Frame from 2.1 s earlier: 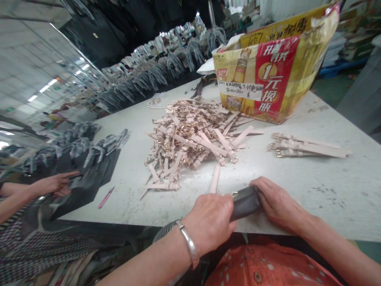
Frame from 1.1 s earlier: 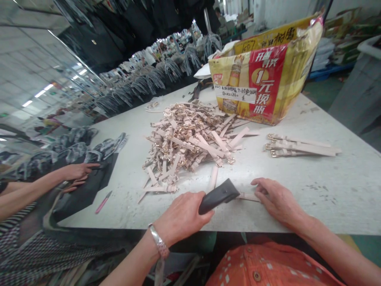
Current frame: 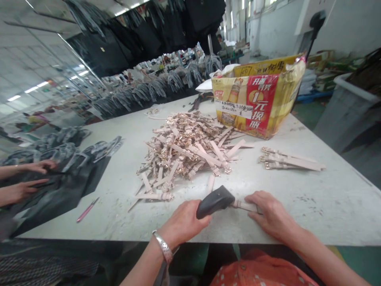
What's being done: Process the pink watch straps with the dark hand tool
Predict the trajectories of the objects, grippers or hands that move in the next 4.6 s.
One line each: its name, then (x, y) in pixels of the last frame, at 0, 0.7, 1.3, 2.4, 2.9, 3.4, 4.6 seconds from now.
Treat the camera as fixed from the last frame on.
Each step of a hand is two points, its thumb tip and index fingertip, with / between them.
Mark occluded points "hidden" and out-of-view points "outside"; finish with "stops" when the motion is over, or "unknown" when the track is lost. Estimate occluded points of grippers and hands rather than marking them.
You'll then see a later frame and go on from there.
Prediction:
dark hand tool: (213, 203) (212, 205) (179, 218) (201, 227) (202, 224) (197, 220) (202, 220)
pink watch strap: (253, 208) (259, 195) hidden hidden hidden hidden hidden
pink watch strap: (210, 185) (210, 185) (204, 204) (235, 212) (237, 211) (234, 215) (239, 215)
left hand: (208, 216)/(204, 215) (207, 221)/(202, 221) (176, 237)/(172, 241) (196, 245)/(191, 247) (196, 244)/(190, 245) (193, 239)/(187, 242) (197, 238)/(192, 240)
right hand: (253, 212)/(246, 205) (251, 195)/(246, 190) (220, 194)/(206, 197) (232, 214)/(228, 214) (231, 213)/(227, 214) (231, 216)/(229, 216) (237, 216)/(230, 214)

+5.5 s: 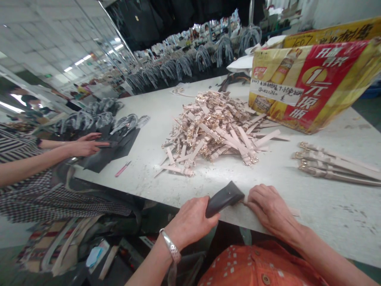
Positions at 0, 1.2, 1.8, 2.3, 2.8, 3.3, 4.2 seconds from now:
dark hand tool: (223, 199) (225, 204) (226, 196) (225, 196) (221, 199) (226, 192) (225, 194)
left hand: (216, 215)/(212, 214) (216, 217)/(211, 211) (220, 209)/(215, 209) (219, 209)/(214, 207) (215, 211)/(210, 211) (221, 206)/(214, 205) (219, 207)/(213, 205)
right hand: (248, 202)/(250, 207) (249, 192)/(250, 196) (253, 194)/(247, 188) (258, 202)/(247, 187) (263, 207)/(258, 201) (261, 206)/(258, 202) (263, 204)/(257, 198)

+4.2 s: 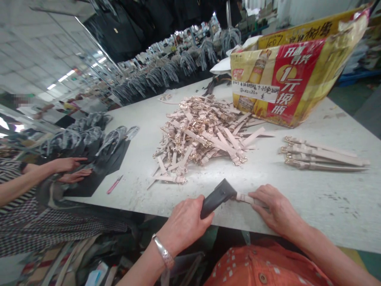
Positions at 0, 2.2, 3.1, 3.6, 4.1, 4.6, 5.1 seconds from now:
dark hand tool: (216, 199) (208, 210) (224, 202) (219, 200) (217, 203) (218, 204) (220, 204)
pink watch strap: hidden (251, 163) (265, 201) (266, 199) (263, 199) stops
left hand: (211, 213)/(205, 211) (204, 227)/(199, 227) (219, 218)/(214, 218) (214, 217)/(208, 217) (213, 221)/(206, 220) (214, 222)/(208, 221) (217, 222)/(210, 219)
right hand: (254, 203)/(248, 198) (251, 162)/(246, 162) (257, 200)/(250, 196) (263, 199)/(252, 192) (265, 199)/(256, 199) (262, 199)/(246, 199) (257, 199)/(240, 197)

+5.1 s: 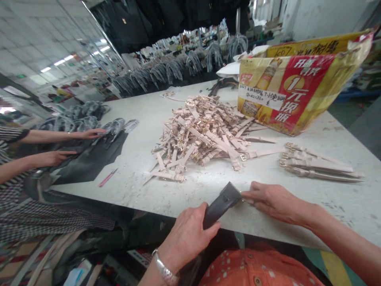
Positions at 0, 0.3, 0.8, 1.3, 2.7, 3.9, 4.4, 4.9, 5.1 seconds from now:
dark hand tool: (221, 205) (228, 200) (230, 198) (229, 198) (247, 204) (229, 191) (224, 188) (233, 186) (229, 186)
left hand: (217, 223)/(210, 219) (223, 215)/(215, 215) (224, 213)/(217, 212) (223, 214)/(216, 213) (238, 216)/(231, 210) (222, 204)/(214, 202) (220, 202)/(212, 202) (229, 199)/(221, 199) (223, 200)/(216, 200)
right hand: (257, 202)/(241, 199) (260, 202)/(255, 200) (261, 205)/(256, 205) (259, 200)/(260, 206) (263, 193)/(260, 198) (270, 202)/(261, 190) (267, 200)/(261, 198) (267, 201)/(262, 200) (266, 205)/(261, 202)

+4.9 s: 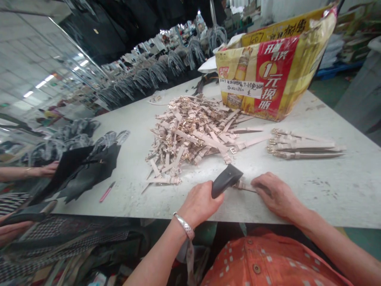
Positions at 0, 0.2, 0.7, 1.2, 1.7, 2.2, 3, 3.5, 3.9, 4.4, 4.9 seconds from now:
dark hand tool: (225, 180) (221, 181) (223, 193) (220, 186) (220, 186) (218, 191) (205, 211) (209, 213) (205, 207) (205, 207) (205, 202)
pink watch strap: (257, 188) (257, 190) (258, 191) (258, 186) (253, 183) (263, 178) hidden hidden hidden hidden hidden
pink watch strap: hidden hidden hidden hidden hidden hidden (227, 155) (237, 190) (237, 191) (239, 192) (238, 197)
left hand: (222, 193)/(215, 195) (217, 196)/(210, 197) (220, 209)/(214, 210) (217, 200)/(212, 202) (217, 199)/(212, 200) (214, 204)/(211, 202) (202, 229)/(199, 224) (206, 233)/(202, 230) (203, 223)/(199, 223) (203, 226)/(199, 225) (204, 218)/(200, 219)
right hand: (259, 190)/(254, 189) (258, 193)/(253, 191) (257, 192)/(254, 192) (259, 190)/(255, 181) (247, 183)/(245, 179) (255, 176)/(252, 173) (233, 157)/(226, 162) (232, 193)/(227, 188) (228, 192)/(227, 191) (232, 193)/(229, 192) (230, 195)/(233, 197)

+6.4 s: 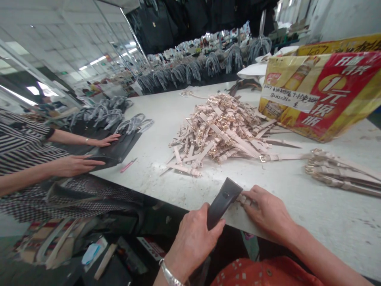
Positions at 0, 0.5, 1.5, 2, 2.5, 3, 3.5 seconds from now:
dark hand tool: (223, 202) (230, 199) (231, 200) (227, 200) (226, 199) (231, 199) (230, 198)
pink watch strap: (255, 206) (258, 209) (260, 207) (262, 205) stops
left hand: (220, 220)/(212, 218) (228, 216)/(220, 217) (228, 216)/(220, 216) (224, 218)/(216, 217) (215, 210)/(211, 204) (217, 206)/(215, 200) (219, 208)/(214, 197)
right hand: (248, 202)/(242, 202) (251, 204)/(250, 202) (248, 203)/(250, 208) (252, 194)/(254, 200) stops

